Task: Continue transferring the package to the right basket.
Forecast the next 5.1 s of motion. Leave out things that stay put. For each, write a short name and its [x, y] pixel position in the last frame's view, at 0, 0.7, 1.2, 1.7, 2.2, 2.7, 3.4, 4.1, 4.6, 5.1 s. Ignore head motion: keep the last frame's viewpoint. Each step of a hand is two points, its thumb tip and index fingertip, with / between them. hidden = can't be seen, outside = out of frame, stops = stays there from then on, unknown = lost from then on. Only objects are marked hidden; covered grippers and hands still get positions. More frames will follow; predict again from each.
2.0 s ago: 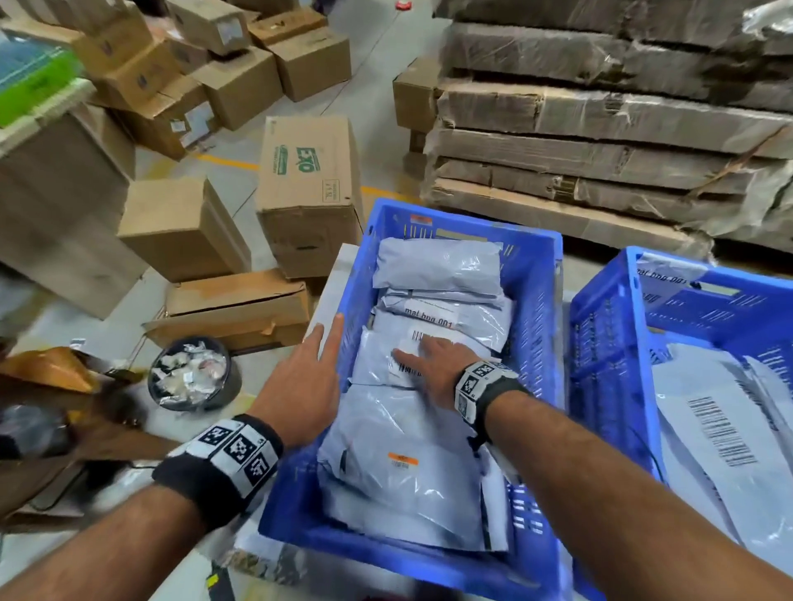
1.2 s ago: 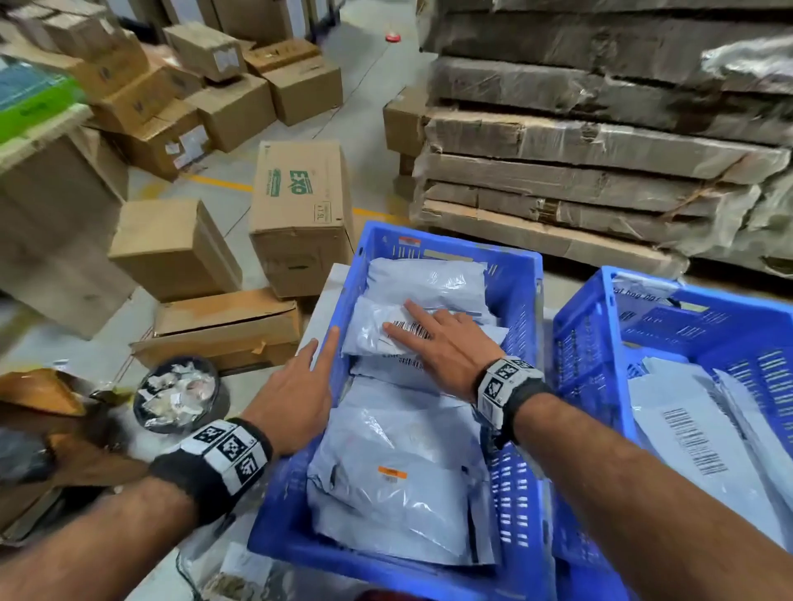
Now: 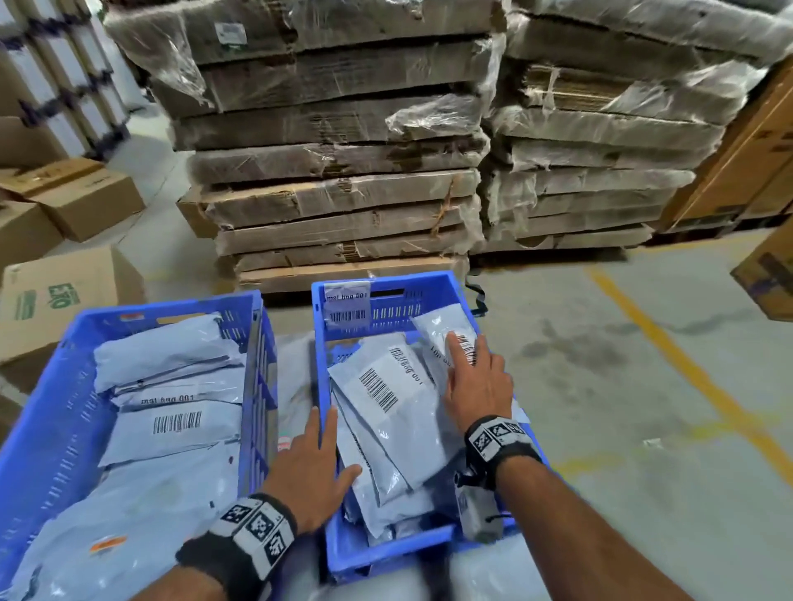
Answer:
grey barcode mailer bag: [451, 340] [450, 366] [481, 373] stops
grey barcode mailer bag: [174, 429] [174, 429] [174, 429] [191, 429] [204, 437] [198, 439] [204, 339] [430, 364] [421, 371] [445, 361]
left hand: [360, 461]/[332, 401] [350, 458]/[324, 404] [191, 403]/[164, 363] [26, 478]/[10, 431] [19, 468]/[15, 416] [19, 466]/[17, 415] [27, 470]/[9, 419] [354, 457]/[325, 403] [347, 471]/[325, 413] [223, 425]/[185, 380]
right hand: [452, 383]/[451, 345] [427, 374]/[433, 329] [247, 374]/[244, 320] [150, 427]/[139, 386] [177, 446]/[149, 415] [153, 458]/[127, 427] [199, 379]/[154, 344] [410, 390]/[422, 349] [400, 393]/[417, 345] [268, 383]/[273, 330]

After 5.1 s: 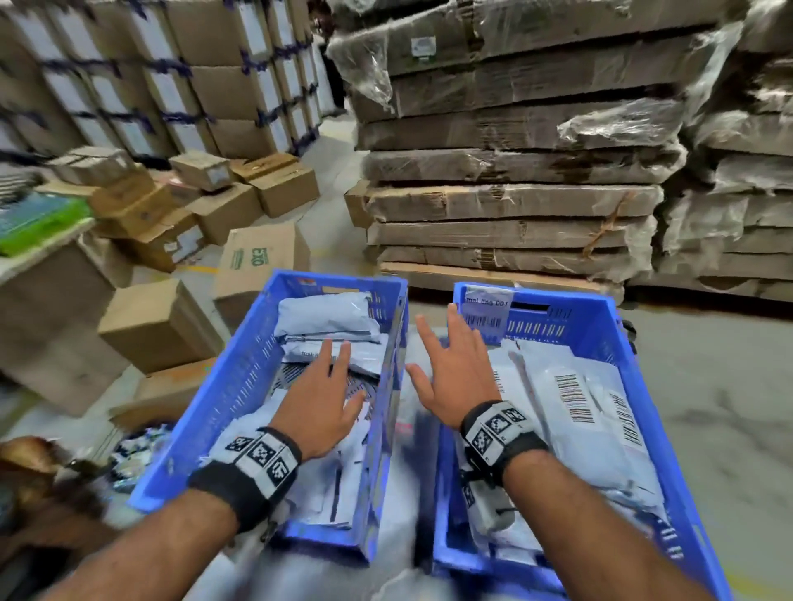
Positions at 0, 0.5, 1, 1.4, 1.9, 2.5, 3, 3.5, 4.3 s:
grey mailer bag with printed label: [332, 354] [332, 354] [320, 347] [300, 372] [303, 372] [310, 378] [304, 366] [307, 299] [502, 387]
left hand: [367, 389]/[344, 342] [233, 372]/[227, 345] [225, 366]/[229, 330] [226, 367]/[231, 331] [226, 365]/[229, 330] [228, 367]/[230, 332] [228, 368]/[229, 333] [244, 338]/[234, 305] [465, 441]/[454, 388]
right hand: [410, 363]/[422, 317] [306, 371]/[312, 331] [321, 376]/[323, 341] [301, 402]/[301, 364] [300, 373]/[309, 359] [302, 404]/[298, 363] [298, 384]/[292, 362] [324, 323]/[311, 291] [495, 422]/[503, 384]

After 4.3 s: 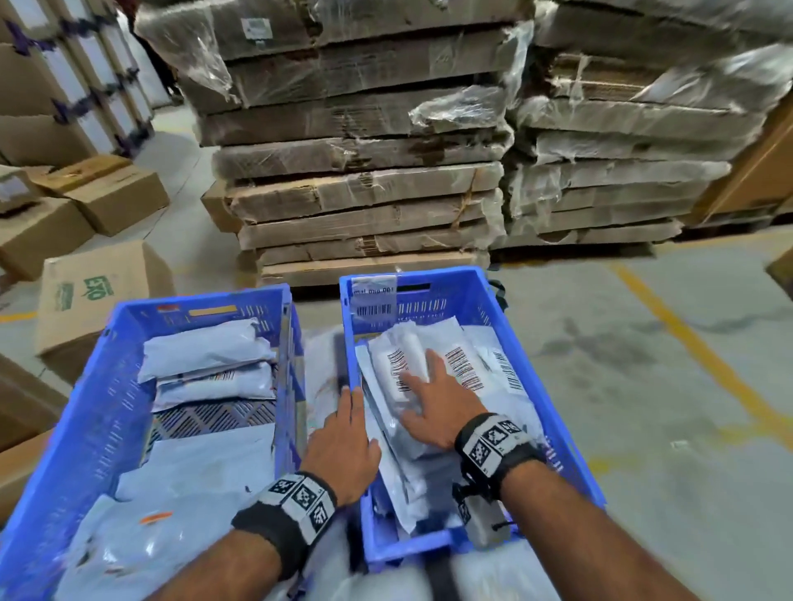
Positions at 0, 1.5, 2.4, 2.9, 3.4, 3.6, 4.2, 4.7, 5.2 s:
grey mailer bag with printed label: [403, 372] [382, 377] stops
grey mailer bag with orange sticker: [204, 348] [175, 348] [173, 357] [178, 424] [169, 415] [169, 415] hidden hidden hidden
grey mailer bag with orange sticker and black stripe: hidden hidden hidden [199, 359] [196, 358] [203, 361] [177, 421] [185, 424] [185, 424]
grey barcode mailer bag: hidden hidden hidden hidden hidden hidden [183, 369] [209, 372] [192, 341]
left hand: [378, 435]/[357, 386] [84, 431]/[57, 385] [69, 447]/[70, 392] [74, 444]/[65, 391] stops
right hand: [402, 408]/[402, 369] [199, 390]/[194, 342] [207, 369]/[201, 344] [218, 409]/[211, 398] [212, 384]/[200, 355] [227, 376]/[215, 345] [187, 388]/[191, 388] [238, 405]/[196, 370] [204, 364]/[187, 332]

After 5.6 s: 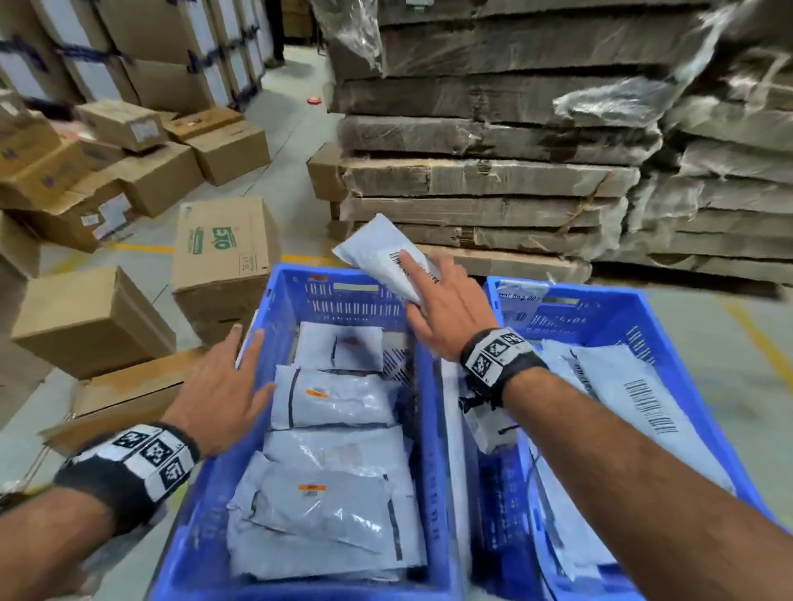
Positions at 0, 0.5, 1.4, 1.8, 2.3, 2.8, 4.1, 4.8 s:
grey mailer bag with orange sticker: [276, 361] [276, 361] [276, 361] [276, 361] [276, 361] [276, 361] [276, 361] [288, 412]
grey mailer bag with orange sticker and black stripe: [332, 398] [332, 398] [332, 398] [332, 398] [332, 398] [317, 385] [332, 345] [341, 357]
grey barcode mailer bag: [390, 258] [571, 332] [573, 386] stops
left hand: [272, 388]/[252, 352] [556, 446]/[512, 380] [580, 474]/[530, 404] [426, 390]/[388, 341] [251, 397]/[231, 362] [247, 390]/[239, 353] stops
right hand: [410, 307]/[406, 259] [579, 373]/[590, 335] [581, 393]/[583, 348] [470, 353]/[470, 303] [362, 391]/[354, 344] [337, 407]/[329, 367] [352, 372]/[342, 349] [341, 454]/[338, 443]

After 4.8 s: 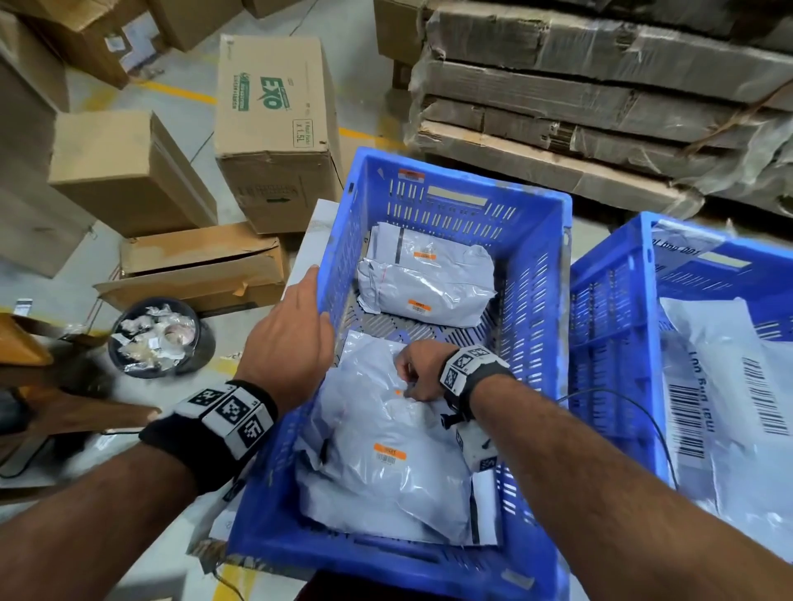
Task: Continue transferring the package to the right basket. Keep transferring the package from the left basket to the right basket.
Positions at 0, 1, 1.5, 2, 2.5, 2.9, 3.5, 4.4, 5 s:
grey barcode mailer bag: outside outside outside outside outside outside outside [782, 423] [769, 426]
grey mailer bag with orange sticker: [382, 366] [386, 348] [393, 318] [416, 318] stops
left hand: [324, 314]/[316, 267] [323, 314]/[313, 266] [324, 313]/[315, 268] [337, 323]/[308, 268] [591, 411]/[523, 294] outside/[773, 408] [698, 456]/[667, 380] [662, 452]/[678, 391] [724, 458]/[698, 397]
right hand: [410, 393]/[410, 382] [419, 367]/[417, 338] [417, 349]/[416, 288] [415, 385]/[412, 322] [662, 452]/[685, 361] outside outside outside outside

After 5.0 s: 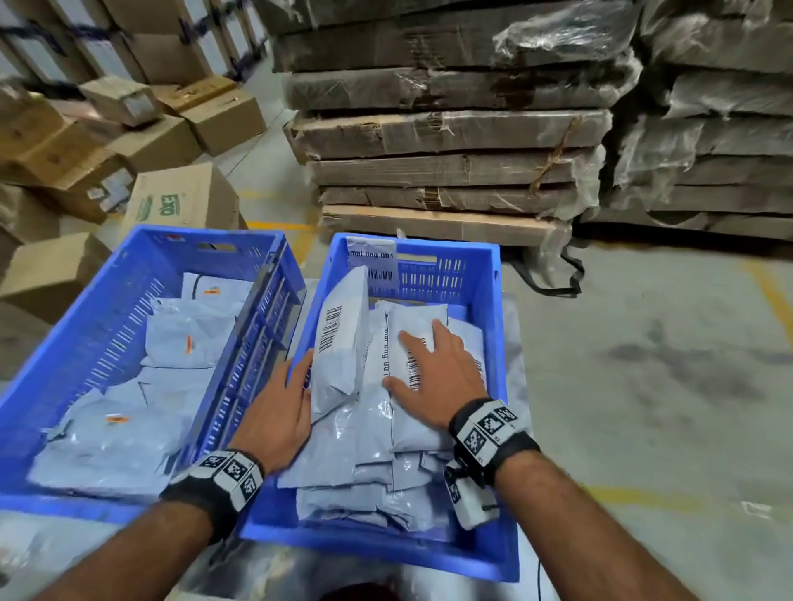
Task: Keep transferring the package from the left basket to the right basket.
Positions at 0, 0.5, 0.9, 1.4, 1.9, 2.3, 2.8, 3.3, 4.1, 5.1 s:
grey barcode mailer bag: [419, 372] [404, 355] [404, 355] [415, 378] [423, 408] [431, 415] [434, 477] [441, 446] [437, 457] [437, 473]
grey barcode mailer bag: [338, 340] [338, 340] [339, 348] [335, 386] [329, 388] [340, 394] [336, 437] [349, 428] [344, 440] [336, 439]
right hand: [388, 377]/[404, 332] [350, 306]/[384, 274] [335, 323]/[356, 287] [350, 382]/[368, 319] [350, 363]/[366, 314] [320, 321]/[354, 303] [325, 367]/[369, 358] [345, 329]/[384, 317] [364, 336]/[400, 355] [294, 357]/[332, 332]

